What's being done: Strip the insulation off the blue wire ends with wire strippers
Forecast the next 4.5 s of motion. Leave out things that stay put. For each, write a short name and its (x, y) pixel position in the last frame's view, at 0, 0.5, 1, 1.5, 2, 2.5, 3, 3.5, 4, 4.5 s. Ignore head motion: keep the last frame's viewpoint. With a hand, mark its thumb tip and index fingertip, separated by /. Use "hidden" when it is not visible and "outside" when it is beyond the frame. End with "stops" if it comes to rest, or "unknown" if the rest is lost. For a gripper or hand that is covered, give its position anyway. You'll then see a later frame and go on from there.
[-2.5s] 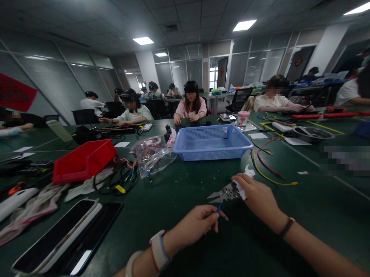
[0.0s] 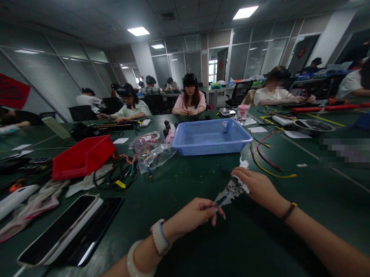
wire strippers with tissue-wrapped handles: (235, 188) (236, 187) (238, 189) (231, 184) (230, 187) (235, 186) (228, 146) (225, 147) (237, 174) (249, 172)
blue wire with ring terminal: (217, 204) (218, 204) (220, 209) (215, 204) (218, 206) (217, 201) (206, 197) (204, 197) (199, 197) (190, 205)
left hand: (220, 208)/(226, 217) (221, 209)/(226, 219) (223, 212)/(228, 223) (217, 202)/(226, 208) (224, 212)/(227, 216) (219, 206)/(224, 211) (212, 193)/(216, 198) (210, 192)/(215, 198) (205, 186)/(208, 192) (202, 184)/(201, 190)
right hand: (240, 183)/(232, 176) (241, 182)/(231, 175) (242, 180)/(236, 176) (244, 184)/(231, 171) (244, 183)/(232, 175) (241, 188)/(237, 190) (228, 158)/(234, 159) (221, 156)/(216, 154) (231, 178)/(228, 168) (239, 176)/(234, 171)

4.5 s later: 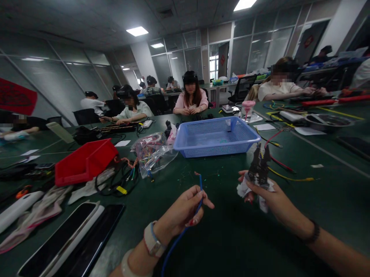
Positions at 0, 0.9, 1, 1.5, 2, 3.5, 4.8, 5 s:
wire strippers with tissue-wrapped handles: (258, 176) (247, 180) (246, 182) (246, 186) (245, 186) (241, 214) (236, 218) (237, 216)
blue wire with ring terminal: (194, 215) (200, 222) (200, 223) (203, 224) (205, 225) (190, 229) (209, 195) (209, 194)
left hand: (206, 192)/(205, 197) (214, 200)/(213, 207) (214, 200)/(213, 206) (218, 203)/(219, 207) (218, 203)/(222, 212) (210, 196)/(215, 206) (210, 198)/(212, 207) (209, 198)/(210, 204)
right hand: (247, 181)/(241, 174) (261, 186)/(246, 169) (262, 187)/(246, 170) (263, 189)/(246, 173) (262, 188)/(246, 174) (238, 225)/(243, 244) (235, 229)/(220, 228) (236, 229)/(221, 227)

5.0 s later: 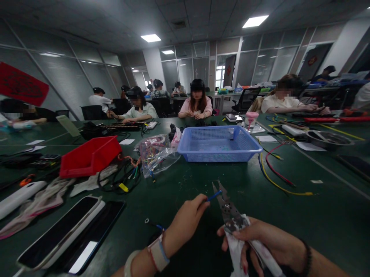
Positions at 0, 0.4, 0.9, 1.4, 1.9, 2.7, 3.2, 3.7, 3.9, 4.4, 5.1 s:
wire strippers with tissue-wrapped handles: (235, 223) (235, 220) (234, 220) (234, 219) (234, 219) (235, 222) (256, 208) (262, 181) (256, 188) (251, 188) (250, 187)
right hand: (234, 236)/(219, 233) (233, 232)/(219, 230) (232, 229)/(220, 231) (231, 229)/(221, 231) (232, 229)/(220, 231) (238, 234)/(223, 235) (262, 222)/(243, 223) (256, 189)/(244, 181) (249, 194)/(239, 187) (245, 198)/(237, 192) (253, 204)/(239, 188)

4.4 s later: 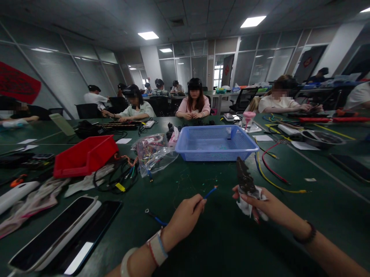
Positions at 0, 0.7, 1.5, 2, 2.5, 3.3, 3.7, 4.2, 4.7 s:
wire strippers with tissue-wrapped handles: (247, 186) (247, 185) (246, 185) (248, 186) (236, 194) (239, 190) (234, 197) stops
blue wire with ring terminal: (205, 198) (206, 197) (206, 199) (207, 201) (212, 206) (213, 206) stops
left hand: (205, 201)/(204, 212) (205, 201)/(204, 212) (206, 202)/(205, 213) (208, 203)/(206, 215) (212, 209)/(209, 224) (214, 210)/(209, 226) (214, 212)/(211, 227) stops
right hand: (241, 196)/(234, 191) (249, 202)/(236, 186) (240, 197)/(236, 189) (245, 189)/(240, 185) (247, 195)/(236, 177) (249, 195)/(239, 172) (247, 201)/(233, 177) (246, 202)/(233, 187) (245, 200)/(233, 184)

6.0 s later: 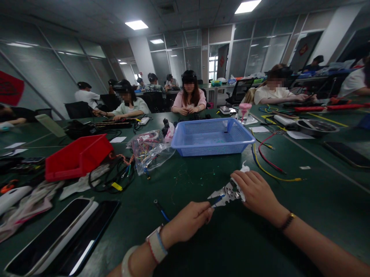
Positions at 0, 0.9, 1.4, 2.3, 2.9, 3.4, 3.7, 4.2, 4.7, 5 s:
left hand: (213, 209)/(209, 224) (215, 210)/(210, 226) (215, 210)/(210, 225) (216, 212)/(209, 227) (216, 213)/(212, 229) (216, 211)/(221, 222) (216, 211)/(220, 224) (218, 210)/(218, 222) (215, 210)/(219, 221) (214, 209)/(219, 217)
right hand: (239, 188)/(231, 176) (242, 192)/(227, 176) (242, 192)/(227, 177) (240, 189)/(232, 183) (239, 190)/(233, 187) (239, 190)/(234, 188) (239, 189)/(234, 186) (245, 190)/(231, 179) stops

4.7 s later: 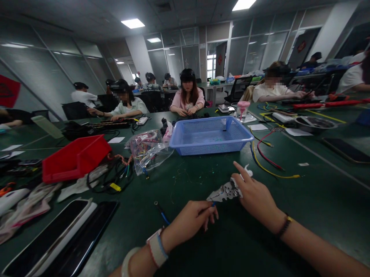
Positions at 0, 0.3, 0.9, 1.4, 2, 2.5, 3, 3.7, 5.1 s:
wire strippers with tissue-wrapped handles: (231, 190) (230, 187) (227, 186) (227, 184) (225, 185) (226, 186) (228, 185) (231, 185) (234, 189)
blue wire with ring terminal: (213, 204) (211, 202) (209, 199) (208, 197) (208, 196) (209, 196) (209, 196) (210, 200) (216, 206)
left hand: (215, 209)/(218, 219) (213, 207)/(218, 215) (214, 202)/(217, 210) (212, 199)/(215, 204) (210, 199)/(214, 203) (211, 201)/(215, 205) (210, 199)/(215, 204) (212, 203)/(217, 208) (217, 212)/(222, 223)
right hand: (245, 188)/(233, 178) (245, 186)/(233, 177) (244, 187)/(229, 175) (242, 190)/(228, 168) (238, 185)/(230, 175) (239, 183)/(233, 180) (242, 185)/(230, 175) (244, 187)/(229, 171) (244, 184)/(230, 174)

